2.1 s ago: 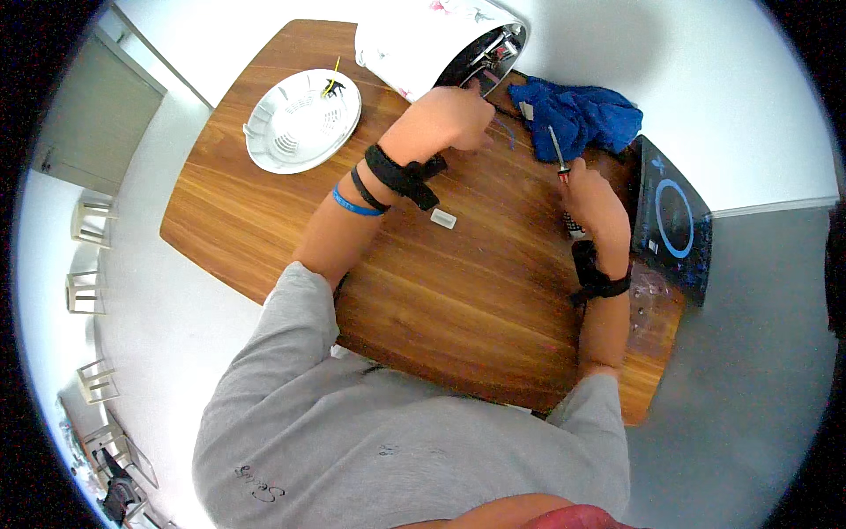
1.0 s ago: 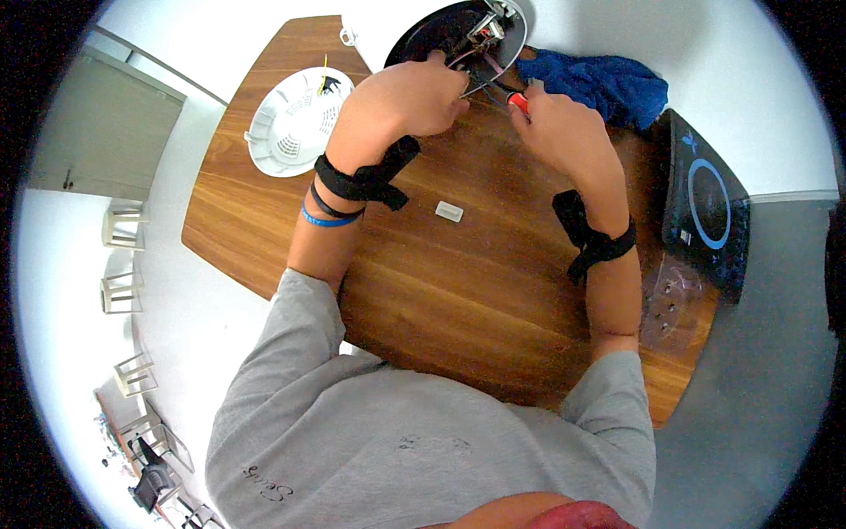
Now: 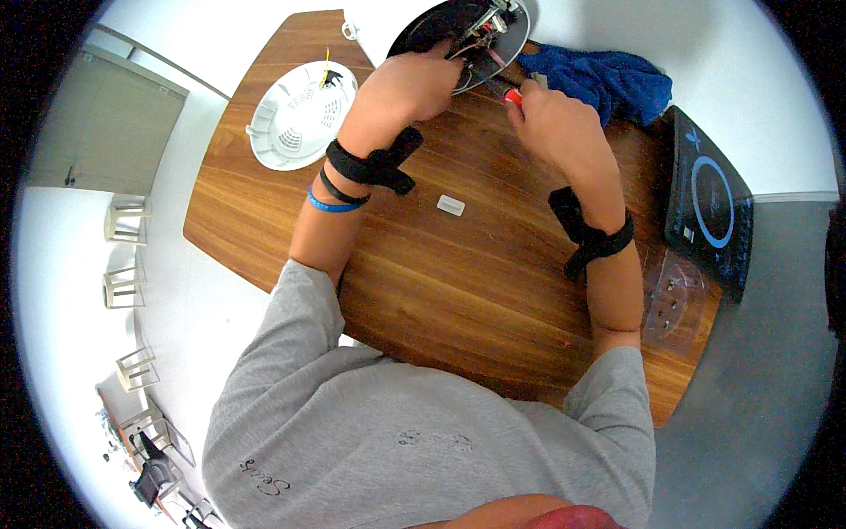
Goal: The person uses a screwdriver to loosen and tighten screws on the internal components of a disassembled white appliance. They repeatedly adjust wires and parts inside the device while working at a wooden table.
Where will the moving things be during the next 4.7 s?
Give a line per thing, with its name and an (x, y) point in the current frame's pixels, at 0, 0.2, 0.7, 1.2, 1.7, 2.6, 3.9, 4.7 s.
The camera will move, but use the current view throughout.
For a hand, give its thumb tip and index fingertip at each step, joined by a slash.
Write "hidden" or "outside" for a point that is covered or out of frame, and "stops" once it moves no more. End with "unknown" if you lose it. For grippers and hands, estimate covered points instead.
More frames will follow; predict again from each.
right hand: (510, 104)/(533, 103) (518, 104)/(532, 103) (515, 99)/(536, 99) (516, 103)/(530, 105) (501, 105)/(519, 102) (504, 101)/(515, 85) (510, 99)/(520, 72) (506, 107)/(515, 82)

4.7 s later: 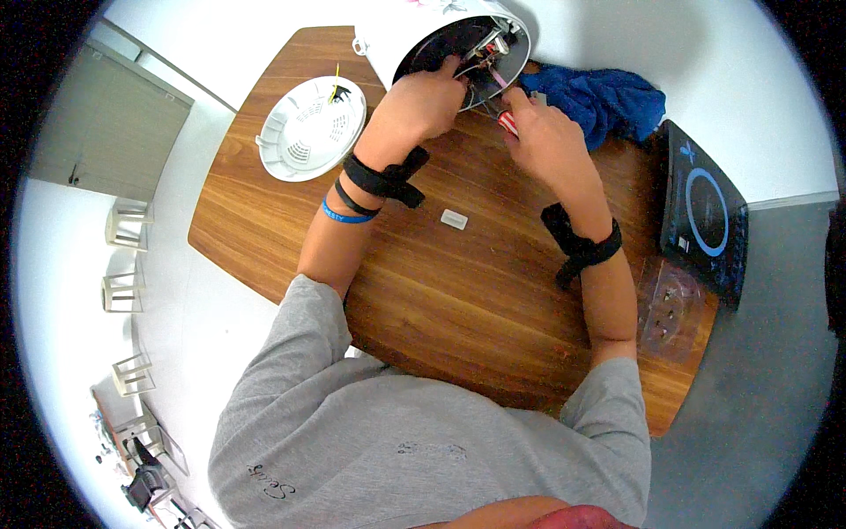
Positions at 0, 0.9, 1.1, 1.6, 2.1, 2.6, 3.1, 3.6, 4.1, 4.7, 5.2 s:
red-handled screwdriver: (509, 123) (505, 121) (504, 124) (502, 123) (505, 137) (515, 153) (520, 165) (517, 170) (519, 169) (519, 173) (514, 175)
left hand: (447, 96)/(453, 90) (449, 96)/(453, 91) (448, 97)/(453, 91) (447, 99)/(449, 95) (446, 99)/(448, 95) (447, 105)/(448, 102) (465, 108)/(485, 94) (472, 119)/(487, 113) (472, 120)/(476, 115) (466, 116)/(470, 112) (475, 109)/(478, 106)
right hand: (507, 125)/(516, 100) (502, 130)/(505, 104) (506, 134)/(506, 103) (497, 134)/(509, 108) (501, 142)/(510, 120) (516, 162)/(525, 147) (530, 167)/(529, 157) (528, 174)/(529, 165) (530, 174)/(530, 164) (525, 176)/(523, 160) (500, 130)/(515, 123)

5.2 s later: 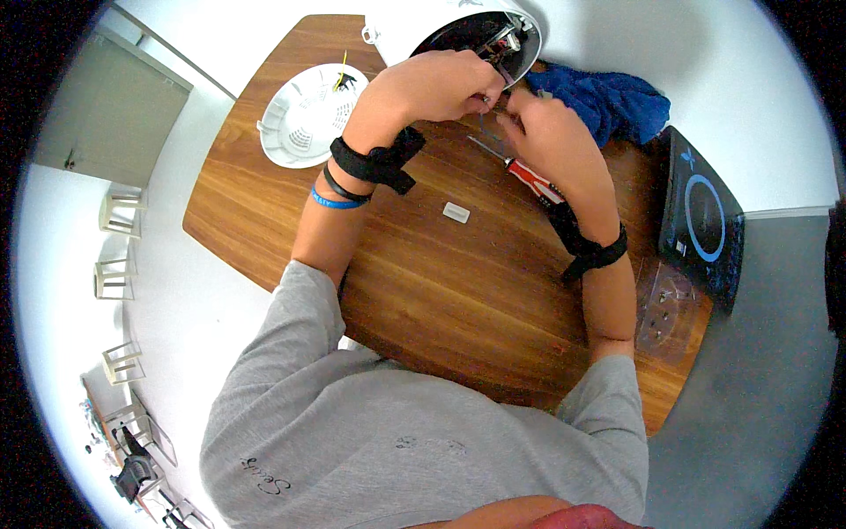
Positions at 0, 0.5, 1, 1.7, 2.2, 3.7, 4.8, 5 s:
left hand: (480, 104)/(484, 101) (493, 96)/(495, 87) (489, 89)/(504, 64) (485, 91)/(502, 71) (477, 90)/(499, 77) (479, 132)/(493, 130) (506, 129)/(502, 120) (500, 123)/(494, 118)
right hand: (505, 125)/(519, 120) (490, 94)/(507, 95) (496, 95)/(499, 82) (492, 111)/(504, 96) (491, 109)/(502, 94) (504, 141)/(523, 128) (507, 135)/(526, 120) (508, 135)/(523, 118)

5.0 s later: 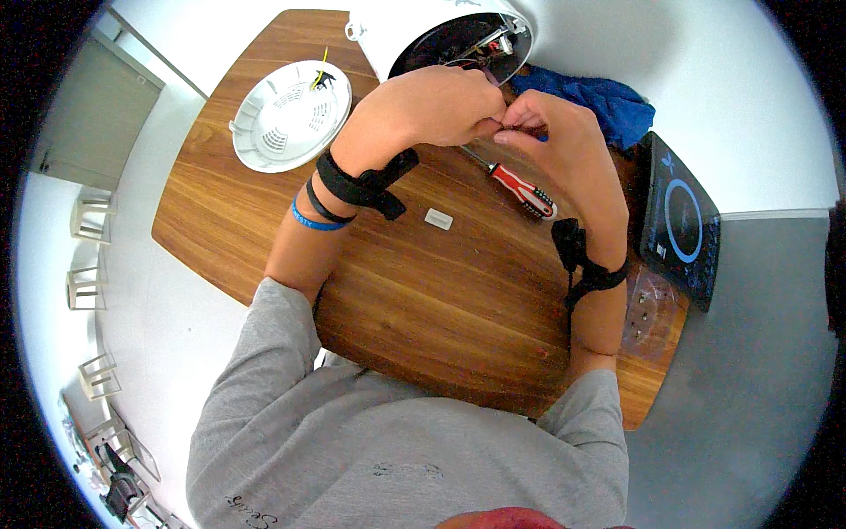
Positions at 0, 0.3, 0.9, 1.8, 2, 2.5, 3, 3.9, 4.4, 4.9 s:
red-handled screwdriver: (505, 177) (505, 177) (505, 177) (505, 177) (505, 177) (505, 177) (505, 177) (514, 180) (526, 193) (504, 171)
clear plastic screw tray: (648, 312) (648, 312) (648, 312) (648, 312) (648, 312) (648, 312) (593, 295) (604, 280) (647, 310) (647, 310)
left hand: (488, 128)/(481, 121) (477, 124)/(480, 124) (475, 119)/(487, 123) (493, 204)/(491, 198) (486, 216)/(486, 207) (474, 220)/(480, 209) (487, 211)/(485, 209) (495, 224)/(491, 220) (508, 211)/(501, 208) (455, 148)/(456, 134)
right hand: (497, 140)/(513, 124) (500, 136)/(516, 122) (502, 135)/(515, 123) (550, 166)/(550, 157) (565, 215)/(572, 209) (583, 275)/(594, 272) (600, 263)/(602, 251) (563, 299)/(563, 275) (581, 284)/(580, 250) (507, 184)/(512, 165)

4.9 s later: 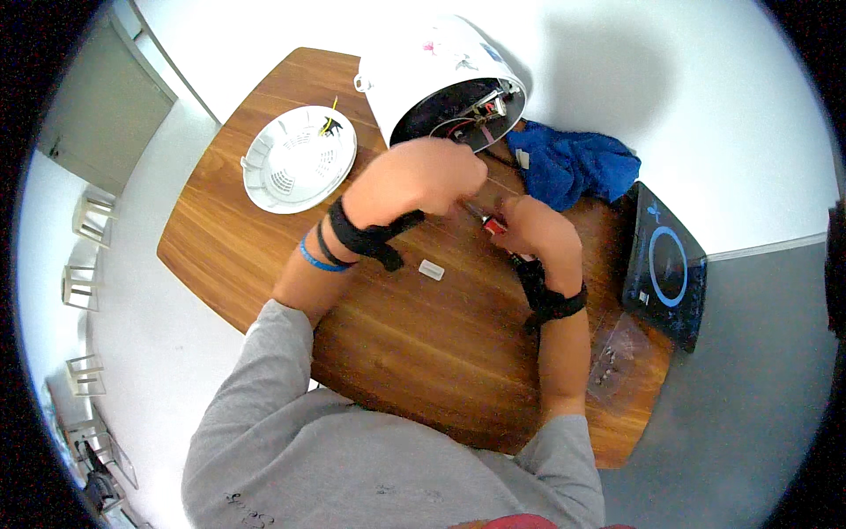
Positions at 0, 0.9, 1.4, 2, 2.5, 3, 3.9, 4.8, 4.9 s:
red-handled screwdriver: (494, 226) (515, 167) (520, 164) (515, 166) (515, 166) (507, 168) (514, 160) (519, 155) (509, 158)
left hand: (450, 203)/(451, 190) (448, 162)/(460, 121) (447, 156)/(454, 127) (447, 157)/(446, 137) (444, 158)/(444, 138) (445, 158)/(441, 141) (448, 157)/(452, 135) (447, 156)/(459, 130) (448, 156)/(457, 130)
right hand: (498, 237)/(503, 218) (505, 167)/(519, 161) (511, 170)/(522, 164) (509, 171)/(521, 164) (506, 171)/(520, 166) (497, 185)/(509, 161) (509, 161)/(525, 148) (511, 154)/(530, 148) (505, 162)/(526, 155)

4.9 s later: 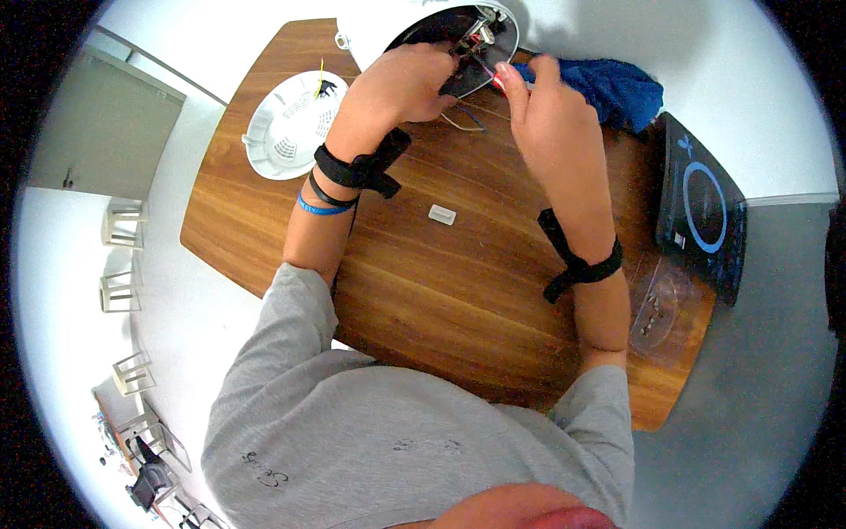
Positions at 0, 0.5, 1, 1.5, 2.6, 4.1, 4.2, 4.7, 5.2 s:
left hand: (448, 96)/(454, 68) (447, 96)/(441, 81) stops
right hand: (506, 92)/(528, 83) (509, 90)/(535, 76) (509, 75)/(536, 57) (514, 93)/(534, 71) (504, 99)/(528, 77) (522, 118)/(508, 95) (521, 116)/(508, 95) (517, 114)/(508, 91) (514, 112)/(506, 90)

